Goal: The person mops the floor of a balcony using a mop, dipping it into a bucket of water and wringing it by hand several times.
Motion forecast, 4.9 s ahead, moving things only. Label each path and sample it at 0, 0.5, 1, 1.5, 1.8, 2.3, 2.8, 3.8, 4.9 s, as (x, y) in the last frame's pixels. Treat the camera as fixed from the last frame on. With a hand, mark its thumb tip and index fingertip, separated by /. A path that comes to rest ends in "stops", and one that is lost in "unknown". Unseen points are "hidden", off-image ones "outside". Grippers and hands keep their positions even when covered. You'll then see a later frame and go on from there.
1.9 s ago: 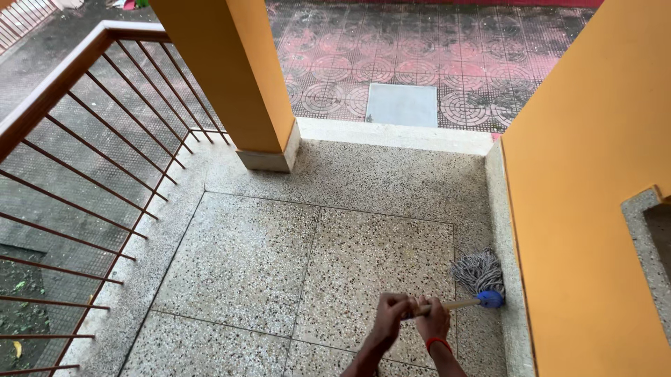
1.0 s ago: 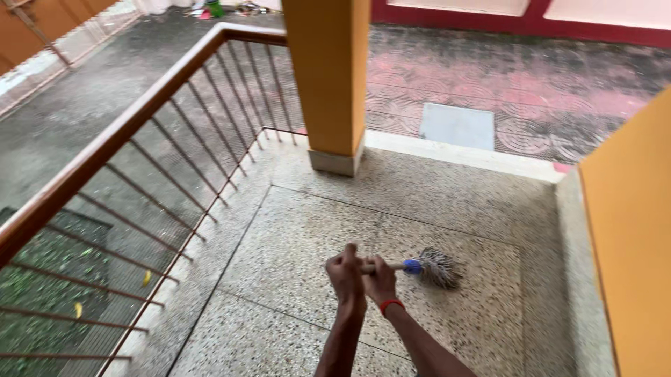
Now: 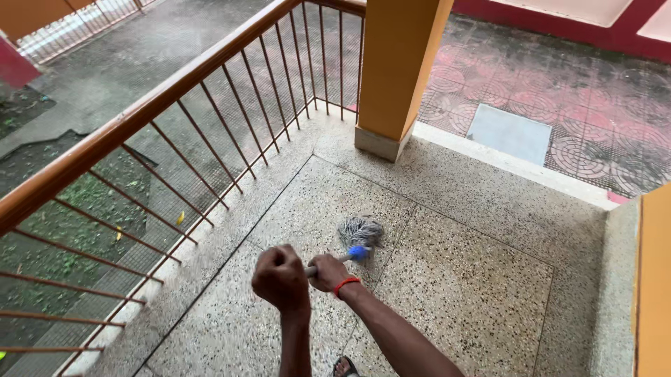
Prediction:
string mop with grey and blue handle: (356, 253) (451, 310) outside outside outside outside (394, 301) (301, 298) outside
left hand: (277, 249)/(287, 260) (316, 302)/(323, 314) (457, 325)/(460, 340) outside outside (506, 358)/outside (315, 282)/(313, 311) (207, 341)/(221, 361) outside
right hand: (312, 275)/(315, 278) (365, 321)/(366, 319) (469, 354)/(471, 355) outside outside (494, 359)/(501, 363) (342, 293)/(349, 294) (264, 335)/(269, 331) outside

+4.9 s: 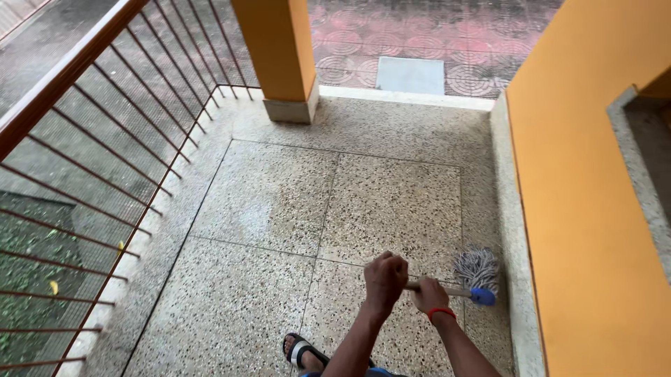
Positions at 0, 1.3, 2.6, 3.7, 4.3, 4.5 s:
string mop with grey and blue handle: (478, 295) (356, 262) (155, 288) (452, 324) (491, 374) (479, 376)
left hand: (402, 261)/(399, 271) (300, 239)/(311, 259) (72, 360)/(83, 376) (381, 330)/(370, 346) outside (399, 362)/outside
right hand: (411, 287)/(415, 288) (316, 257)/(324, 257) (140, 350)/(151, 349) (392, 338)/(394, 337) (419, 362)/(429, 366) (411, 347)/(420, 353)

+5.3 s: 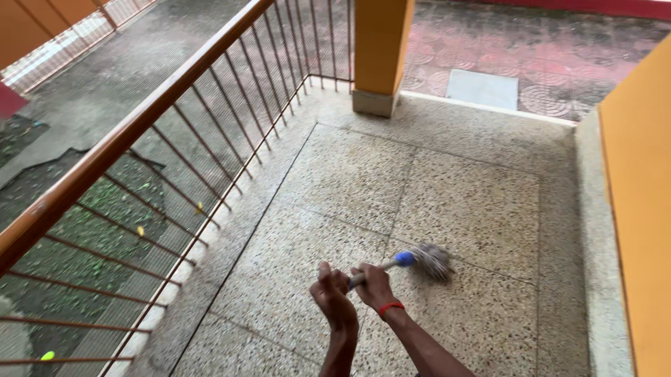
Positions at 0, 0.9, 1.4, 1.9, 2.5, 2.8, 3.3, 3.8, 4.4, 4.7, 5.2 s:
string mop with grey and blue handle: (404, 259) (271, 269) (348, 281) (488, 316) outside outside outside (402, 342) (236, 360) (268, 349) outside
left hand: (321, 266)/(333, 293) (235, 294)/(244, 306) (224, 359)/(239, 371) (365, 346)/(368, 358) (517, 341)/(517, 362) outside (498, 338)/(502, 361) (338, 341)/(354, 362) outside outside outside
right hand: (351, 270)/(361, 279) (254, 303)/(252, 292) (294, 342)/(299, 338) (403, 354)/(407, 351) (511, 370)/(517, 376) outside (486, 344)/(493, 352) (350, 327)/(356, 327) outside outside outside

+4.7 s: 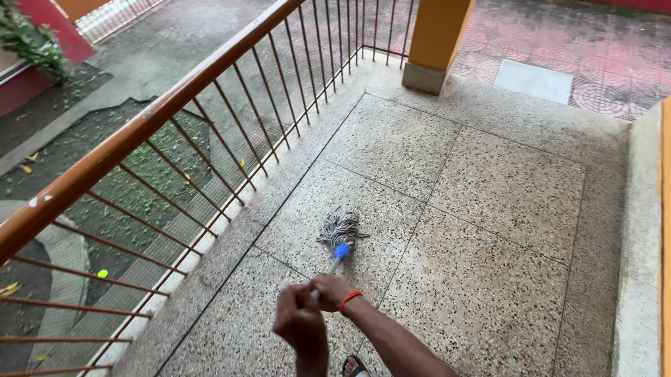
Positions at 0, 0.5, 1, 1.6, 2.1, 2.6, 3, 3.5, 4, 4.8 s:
string mop with grey and blue handle: (342, 251) (439, 288) (573, 370) outside outside (400, 285) (281, 287) (273, 315) (371, 254) (472, 216)
left hand: (299, 283)/(301, 293) (343, 311)/(348, 326) (465, 311)/(464, 327) outside (532, 305)/(528, 333) (331, 280)/(348, 306) (189, 369)/(225, 366) outside outside (428, 180)/(432, 199)
right hand: (310, 299)/(314, 297) (370, 322)/(370, 319) (469, 342)/(467, 345) outside (505, 320)/(509, 327) (351, 286)/(358, 287) (249, 341)/(254, 340) outside (341, 354)/(345, 350) (420, 216)/(425, 217)

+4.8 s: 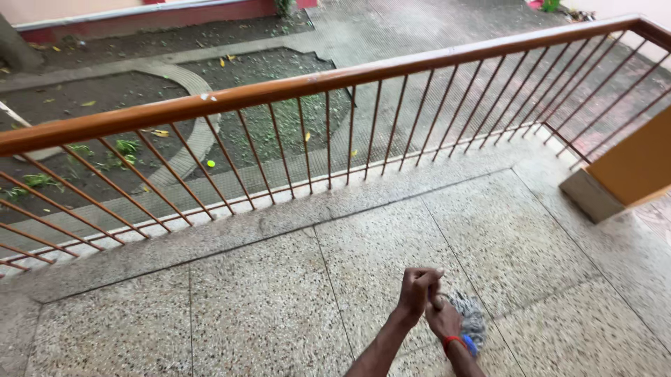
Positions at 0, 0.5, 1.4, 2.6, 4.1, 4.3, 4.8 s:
string mop with grey and blue handle: (469, 342) (422, 287) (233, 257) (428, 217) (307, 216) (255, 223) (230, 268)
left hand: (438, 271)/(429, 292) (356, 226)/(356, 249) (181, 302)/(200, 306) (345, 255)/(348, 260) (235, 238)/(249, 264) (194, 279)/(211, 286) (188, 332)/(200, 351)
right hand: (425, 299)/(432, 304) (372, 263)/(376, 265) (208, 315)/(222, 311) (375, 262)/(376, 261) (263, 256)/(267, 253) (221, 283)/(228, 282) (221, 345)/(228, 336)

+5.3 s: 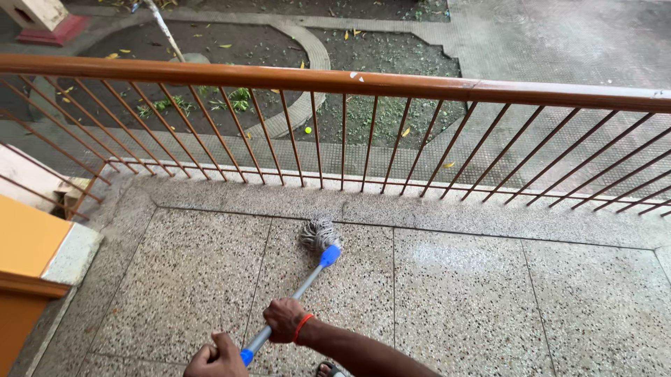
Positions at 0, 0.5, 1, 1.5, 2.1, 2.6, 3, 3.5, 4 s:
string mop with grey and blue handle: (328, 258) (431, 266) (475, 286) (485, 289) (467, 285) (415, 277) (324, 304) (163, 300) outside
left hand: (218, 336)/(230, 362) (321, 303)/(327, 321) (427, 261)/(417, 283) (472, 273)/(458, 286) (448, 253)/(444, 272) (370, 239)/(370, 265) (270, 238)/(278, 269) (127, 282)/(148, 312) outside
right hand: (273, 334)/(281, 330) (361, 311)/(365, 309) (415, 290)/(416, 288) (439, 270)/(442, 271) (424, 272)/(426, 264) (363, 265)/(367, 260) (287, 279)/(286, 265) (171, 297)/(179, 295) outside

